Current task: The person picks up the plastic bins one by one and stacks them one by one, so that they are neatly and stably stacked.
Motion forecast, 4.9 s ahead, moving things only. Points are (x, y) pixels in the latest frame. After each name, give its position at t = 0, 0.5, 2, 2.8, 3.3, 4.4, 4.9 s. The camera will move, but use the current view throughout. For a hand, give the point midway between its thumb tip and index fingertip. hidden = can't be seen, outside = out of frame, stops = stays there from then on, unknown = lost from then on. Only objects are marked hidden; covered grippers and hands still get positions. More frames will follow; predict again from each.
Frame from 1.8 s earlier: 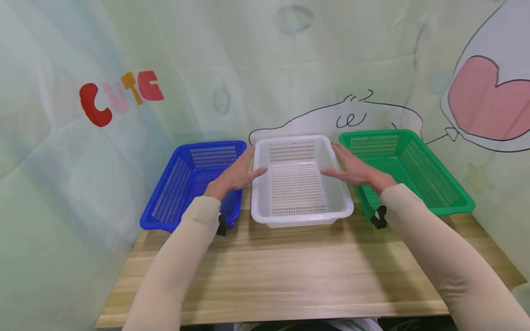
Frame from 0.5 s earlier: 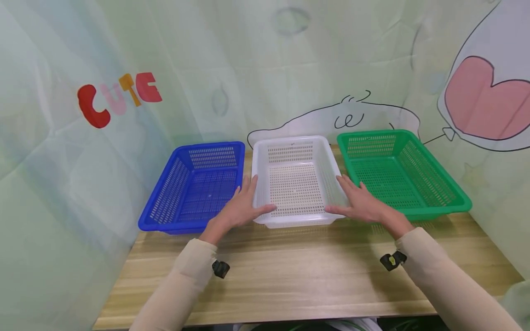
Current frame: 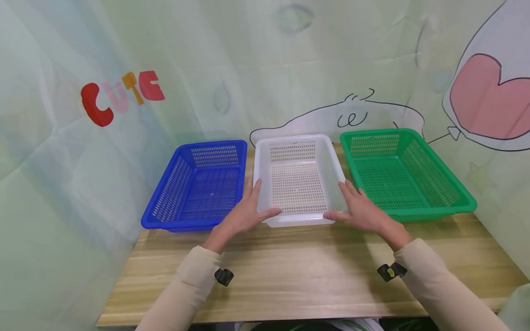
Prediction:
white plastic bin: (297, 180) (297, 180) (298, 180) (299, 173) (296, 164) (247, 156) (224, 157)
left hand: (260, 192) (264, 196) (258, 200) (257, 193) (251, 182) (193, 172) (164, 173)
right hand: (322, 196) (321, 199) (326, 199) (328, 192) (325, 184) (271, 176) (246, 177)

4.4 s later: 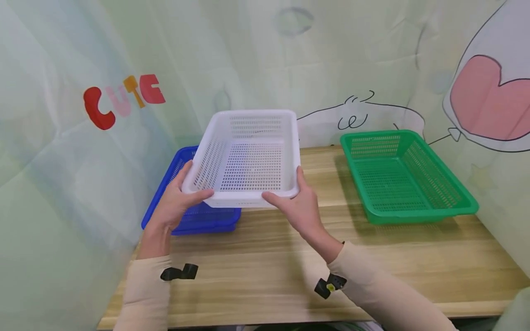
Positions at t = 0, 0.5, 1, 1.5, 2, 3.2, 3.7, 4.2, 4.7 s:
white plastic bin: (248, 158) (226, 159) (209, 165) (199, 167) (200, 176) (205, 188) (205, 189) (212, 187) (218, 186)
blue plastic bin: (197, 215) (197, 215) (197, 215) (197, 215) (197, 215) (197, 215) (194, 227) (203, 224) (212, 222)
left hand: (194, 174) (166, 176) (149, 183) (142, 188) (145, 200) (153, 214) (147, 210) (157, 211) (165, 210)
right hand: (272, 178) (248, 179) (228, 182) (215, 186) (216, 190) (228, 207) (225, 206) (235, 202) (243, 201)

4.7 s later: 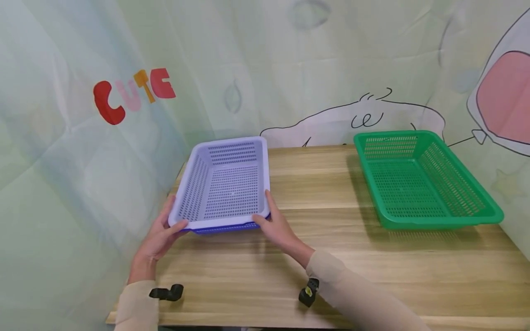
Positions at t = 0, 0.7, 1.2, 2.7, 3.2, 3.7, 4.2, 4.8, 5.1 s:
white plastic bin: (227, 185) (244, 182) (256, 182) (294, 179) (302, 181) stops
blue plastic bin: (224, 229) (242, 227) (255, 227) (295, 226) (304, 229) stops
left hand: (173, 207) (193, 203) (206, 202) (246, 198) (253, 200) (255, 199) (255, 198) (253, 187) (262, 184)
right hand: (251, 200) (269, 199) (283, 200) (327, 200) (336, 202) (338, 201) (339, 200) (345, 192) (360, 187)

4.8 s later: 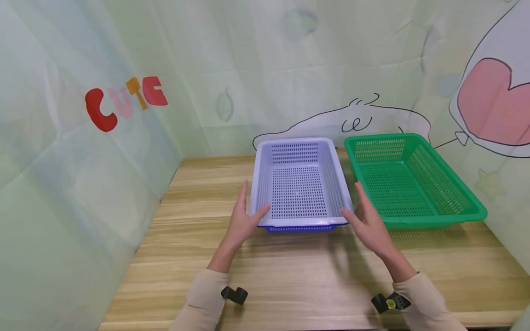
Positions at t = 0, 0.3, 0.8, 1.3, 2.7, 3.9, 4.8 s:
green plastic bin: (407, 179) (407, 179) (407, 179) (407, 179) (407, 179) (405, 179) (411, 163)
left hand: (248, 192) (258, 188) (306, 191) (354, 207) (370, 203) (366, 203) (356, 182)
right hand: (338, 194) (352, 189) (387, 186) (439, 191) (464, 206) (457, 205) (467, 191)

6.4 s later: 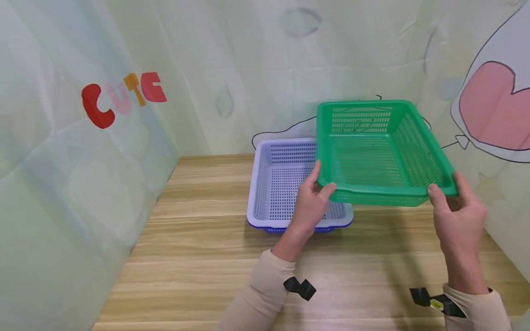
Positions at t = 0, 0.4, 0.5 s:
green plastic bin: (378, 153) (360, 151) (356, 151)
left hand: (316, 170) (298, 169) (294, 169)
right hand: (431, 177) (409, 175) (404, 174)

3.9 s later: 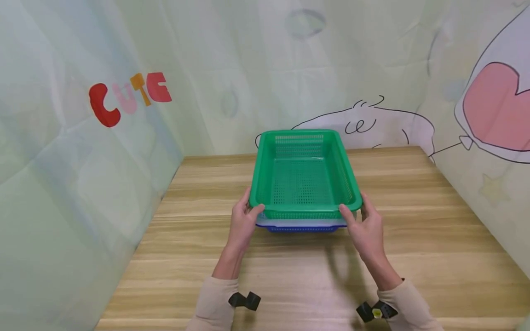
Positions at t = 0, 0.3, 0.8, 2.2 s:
left hand: (248, 193) (247, 194) (248, 199) (247, 204)

